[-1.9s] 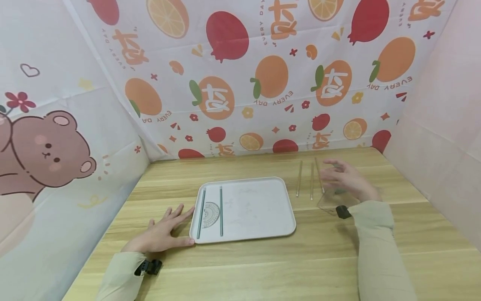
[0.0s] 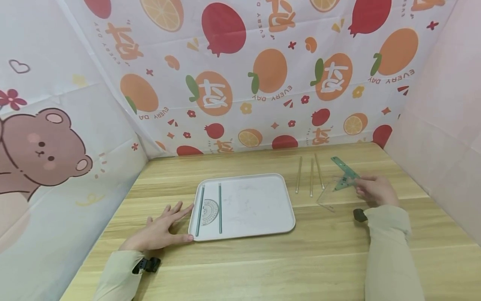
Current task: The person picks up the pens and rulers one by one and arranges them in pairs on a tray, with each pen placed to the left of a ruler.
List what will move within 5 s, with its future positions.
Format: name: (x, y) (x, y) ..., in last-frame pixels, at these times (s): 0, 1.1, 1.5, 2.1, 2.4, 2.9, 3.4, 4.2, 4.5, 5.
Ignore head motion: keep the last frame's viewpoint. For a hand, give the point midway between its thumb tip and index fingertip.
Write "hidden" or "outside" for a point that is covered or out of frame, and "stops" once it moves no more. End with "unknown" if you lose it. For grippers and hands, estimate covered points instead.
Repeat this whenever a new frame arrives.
teal triangle ruler: (343, 182) (342, 182) (339, 182) (339, 173) (341, 170) (343, 169) (339, 170) (333, 171) (329, 172) (324, 171)
right hand: (348, 180) (344, 183) (342, 183) (340, 183) (339, 180) (342, 171) (339, 169) (334, 168) (329, 168) (323, 166)

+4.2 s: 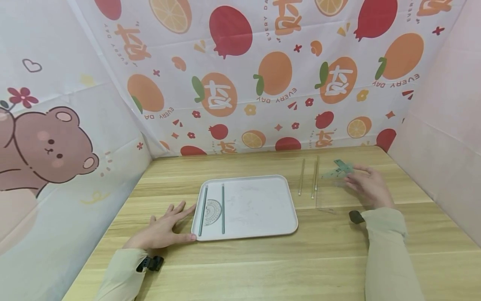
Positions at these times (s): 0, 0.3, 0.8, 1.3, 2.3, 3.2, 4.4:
teal triangle ruler: (337, 174) (332, 175) (328, 173) (321, 174) (305, 177) (287, 181) (265, 188)
right hand: (337, 170) (332, 170) (327, 168) (319, 167) (301, 169) (281, 172) (257, 175)

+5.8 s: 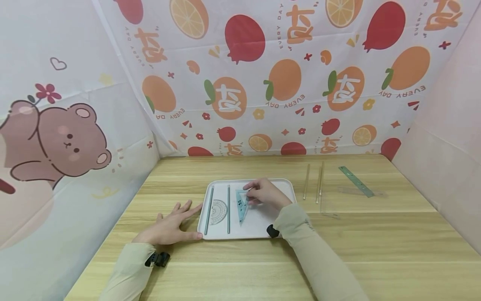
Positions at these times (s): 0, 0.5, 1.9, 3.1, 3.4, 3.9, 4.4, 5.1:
teal triangle ruler: (242, 204) (236, 208) stops
right hand: (232, 193) (227, 199) (228, 200) (231, 197) (234, 195) (242, 191) (251, 186) (265, 180)

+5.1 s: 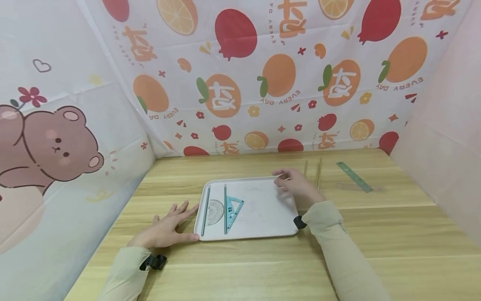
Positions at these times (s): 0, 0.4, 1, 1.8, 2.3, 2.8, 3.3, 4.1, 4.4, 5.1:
right hand: (262, 178) (273, 174) (289, 170) (306, 171) (308, 178) (309, 181) (309, 180) (311, 180) stops

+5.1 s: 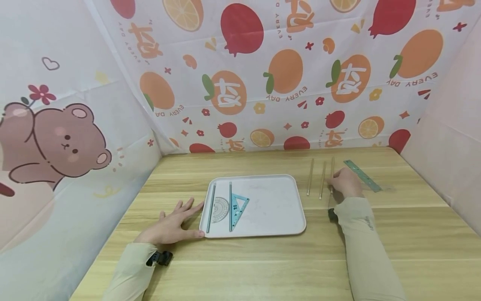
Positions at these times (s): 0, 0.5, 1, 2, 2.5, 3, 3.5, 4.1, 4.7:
tan wooden pencil: (332, 175) (330, 175) (323, 170) (307, 175) (298, 184) (287, 193) (272, 199) (262, 204) (256, 207)
right hand: (320, 181) (318, 178) (313, 174) (296, 178) (287, 184) (275, 192) (260, 201) (249, 207) (242, 210)

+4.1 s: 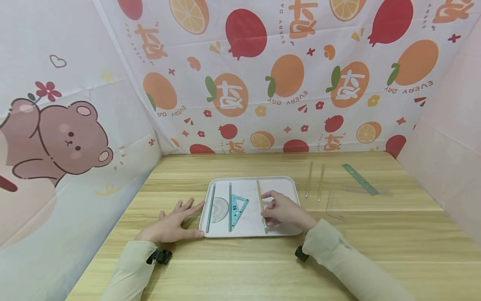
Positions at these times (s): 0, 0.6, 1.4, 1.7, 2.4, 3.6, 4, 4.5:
tan wooden pencil: (262, 205) (256, 207) (252, 206) stops
right hand: (249, 207) (242, 210) (239, 211) (238, 210) (237, 210) (236, 210) (237, 205) (247, 196)

